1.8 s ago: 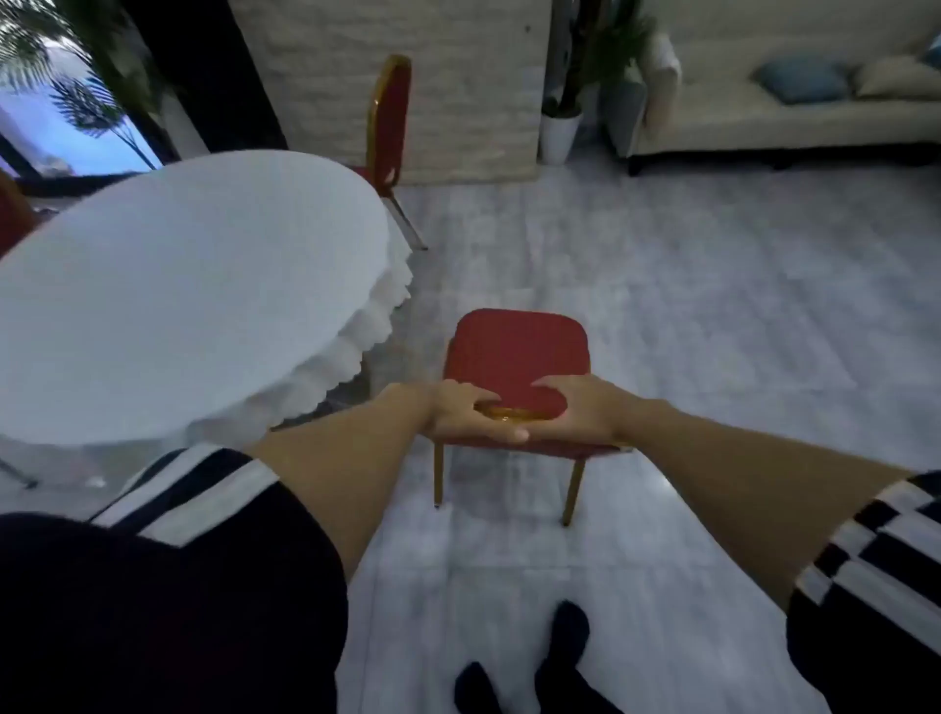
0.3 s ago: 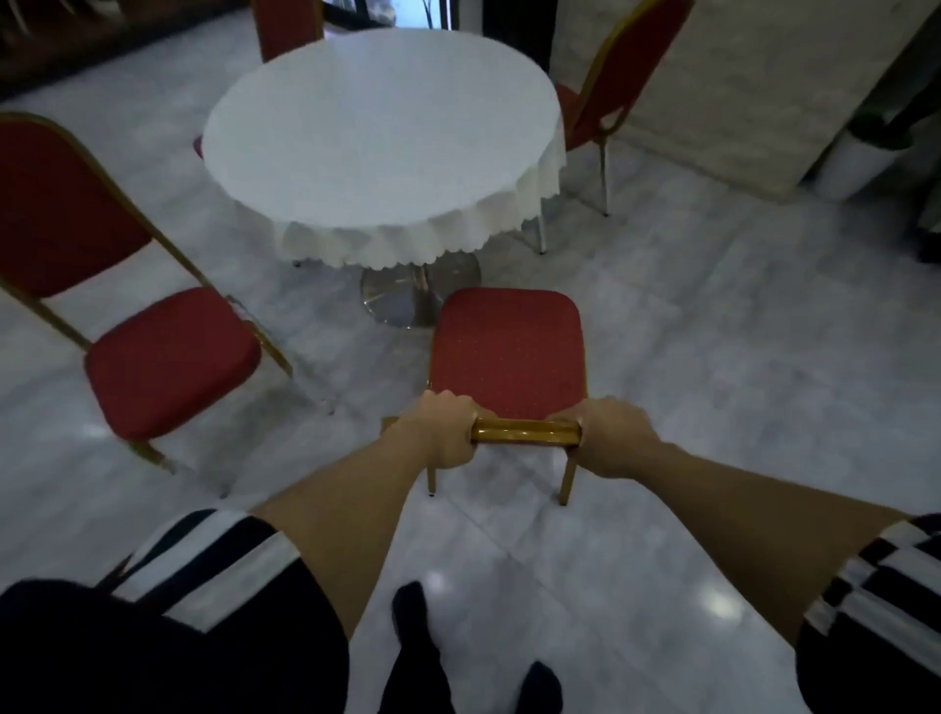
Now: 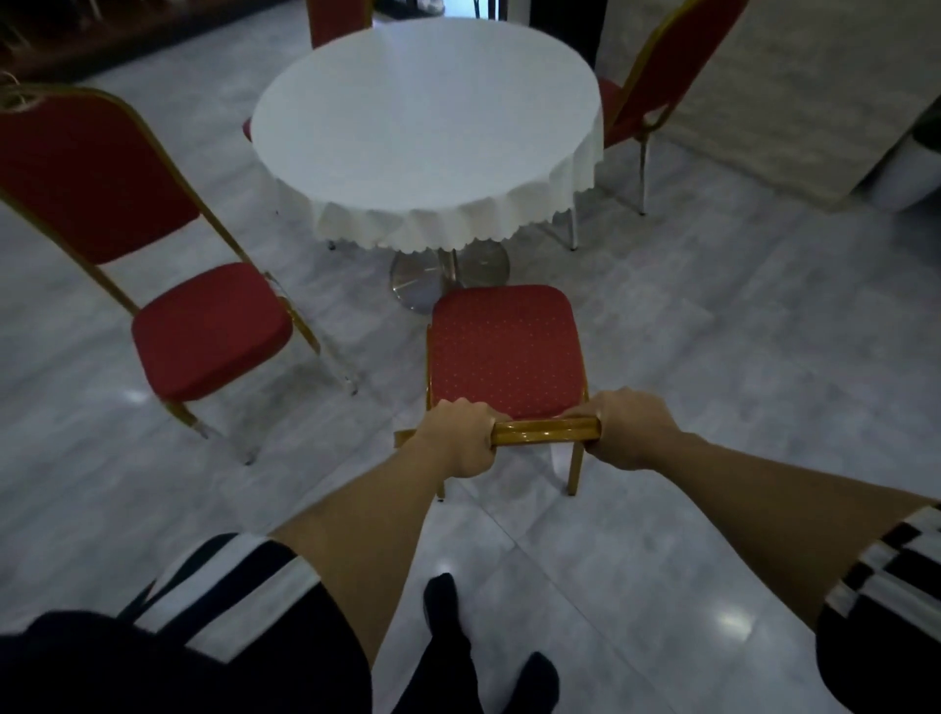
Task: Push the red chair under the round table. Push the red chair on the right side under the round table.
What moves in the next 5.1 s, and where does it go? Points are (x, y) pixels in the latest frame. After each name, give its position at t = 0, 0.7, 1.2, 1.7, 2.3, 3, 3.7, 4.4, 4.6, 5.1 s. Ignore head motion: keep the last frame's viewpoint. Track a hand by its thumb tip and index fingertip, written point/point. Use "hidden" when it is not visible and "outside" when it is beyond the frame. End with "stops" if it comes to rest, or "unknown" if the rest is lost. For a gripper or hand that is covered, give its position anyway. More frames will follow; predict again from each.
red chair with gold frame: (506, 377) (493, 358) (470, 311) (461, 300) (467, 292) (535, 259) stops
red chair with gold frame: (647, 91) (647, 91) (647, 91) (647, 91) (647, 91) (647, 91) (647, 91) (647, 91) (647, 91) (639, 61)
left hand: (486, 441)/(506, 444) (484, 406)/(502, 408) (449, 307)/(466, 311) (434, 271)/(464, 269) (499, 223)/(467, 235) (706, 76)/(673, 93) outside outside outside outside
right hand: (582, 432)/(557, 435) (578, 391)/(559, 395) (527, 292)/(511, 299) (507, 258)/(488, 255) (520, 259)/(518, 241) (718, 114)/(731, 111) (784, 1)/(802, 8) outside outside outside

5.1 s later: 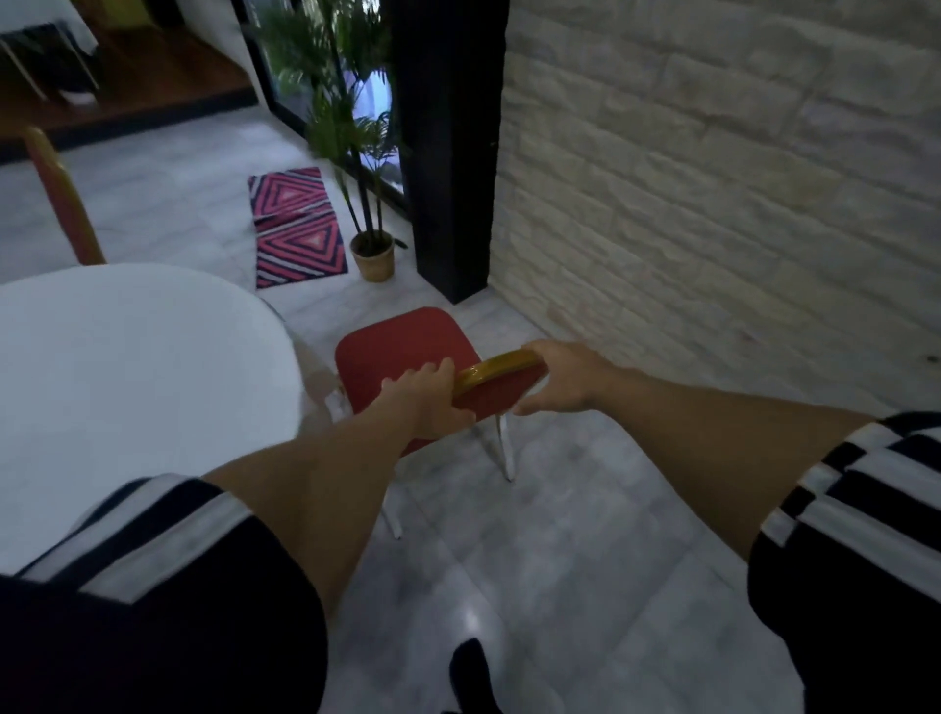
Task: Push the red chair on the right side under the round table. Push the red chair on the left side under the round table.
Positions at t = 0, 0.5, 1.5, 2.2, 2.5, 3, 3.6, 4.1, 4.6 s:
red chair with gold frame: (434, 375) (423, 382) (414, 391) (417, 413) (420, 431) (396, 435) (371, 450) (369, 452) (375, 436)
left hand: (475, 413)/(449, 363) (433, 416)/(433, 411) (468, 401)/(474, 391) (545, 364)/(541, 367) (571, 336)/(563, 346) (536, 340)/(529, 343) (466, 339)/(460, 348) (474, 335)/(453, 345) (388, 225)/(372, 278)
right hand: (512, 415)/(521, 365) (491, 397)/(473, 379) (517, 353)/(502, 370) (548, 310)/(540, 330) (545, 296)/(543, 313) (507, 301)/(508, 311) (434, 303)/(443, 301) (448, 303)/(443, 308) (410, 231)/(369, 246)

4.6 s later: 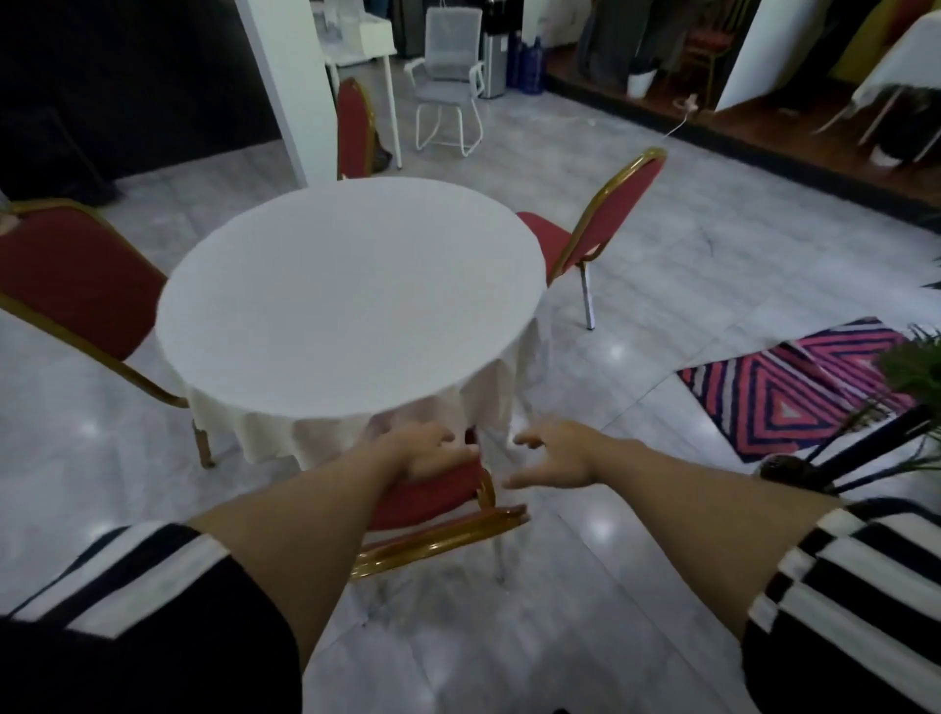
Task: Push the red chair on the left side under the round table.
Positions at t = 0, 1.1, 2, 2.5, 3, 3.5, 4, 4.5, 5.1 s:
red chair with gold frame: (585, 233) (585, 233) (585, 233) (605, 179) (596, 188) (596, 188) (604, 182) (623, 184) (630, 186)
left hand: (489, 446)/(454, 446) (696, 231)/(668, 215) (685, 166)/(662, 162) (653, 177)/(634, 160) (630, 187)/(628, 189) (633, 185)/(624, 193) (648, 179)/(644, 182) (678, 172)/(660, 174) (683, 170)/(670, 176)
right hand: (496, 482)/(514, 436) (713, 230)/(730, 213) (712, 162)/(708, 142) (669, 169)/(655, 144) (652, 168)/(644, 172) (653, 168)/(642, 176) (659, 160)/(652, 169) (665, 149)/(663, 161) (658, 149)/(655, 161)

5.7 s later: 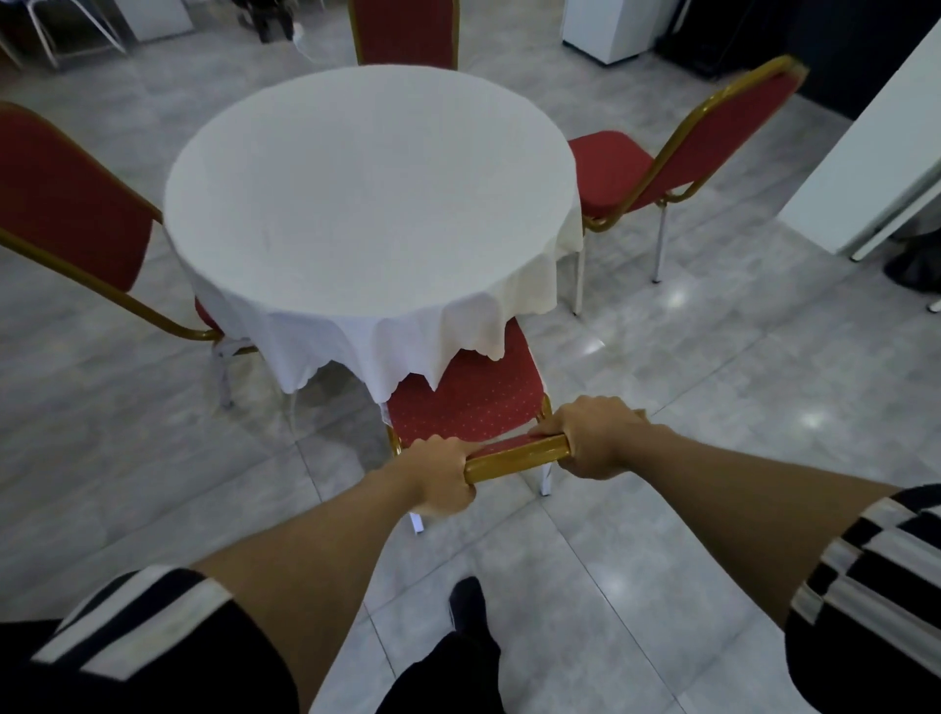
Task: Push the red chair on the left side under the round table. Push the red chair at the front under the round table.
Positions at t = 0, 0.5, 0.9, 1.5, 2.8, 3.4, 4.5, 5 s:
red chair with gold frame: (478, 412) (475, 389) (477, 392) (515, 369) stops
red chair with gold frame: (659, 162) (659, 162) (659, 162) (659, 162) (659, 162) (662, 145) (635, 161) (627, 159)
left hand: (466, 483)/(482, 475) (487, 416)/(493, 399) (515, 428)/(501, 416) (671, 280)/(618, 268) (808, 89)/(765, 73) (774, 90)/(745, 64) (758, 96)/(747, 98) (772, 77)/(749, 93)
right hand: (554, 441)/(527, 445) (549, 383)/(535, 378) (547, 398)/(536, 382) (684, 281)/(666, 248) (847, 103)/(846, 66) (813, 80)/(800, 51) (775, 73)/(763, 85) (772, 61)/(765, 72)

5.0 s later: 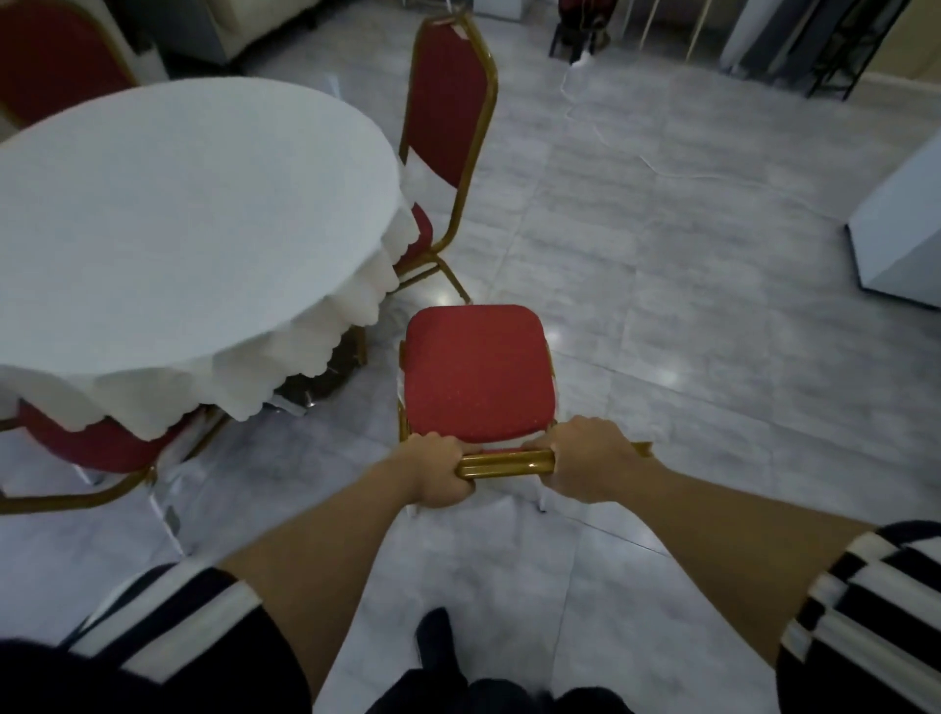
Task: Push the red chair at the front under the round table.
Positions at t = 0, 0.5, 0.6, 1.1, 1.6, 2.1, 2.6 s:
red chair with gold frame: (481, 395) (456, 407) (450, 415) (437, 437) (403, 405) (379, 394) (383, 389)
left hand: (473, 484)/(482, 470) (533, 501)/(546, 494) (555, 510)/(557, 494) (563, 544)/(568, 495) (481, 469)/(496, 446) (409, 410)/(424, 380) (450, 363)/(398, 374)
right hand: (539, 465)/(523, 468) (585, 445)/(570, 456) (598, 448)/(580, 460) (607, 460)/(601, 473) (528, 398)/(539, 409) (452, 347)/(457, 355) (458, 364)/(440, 356)

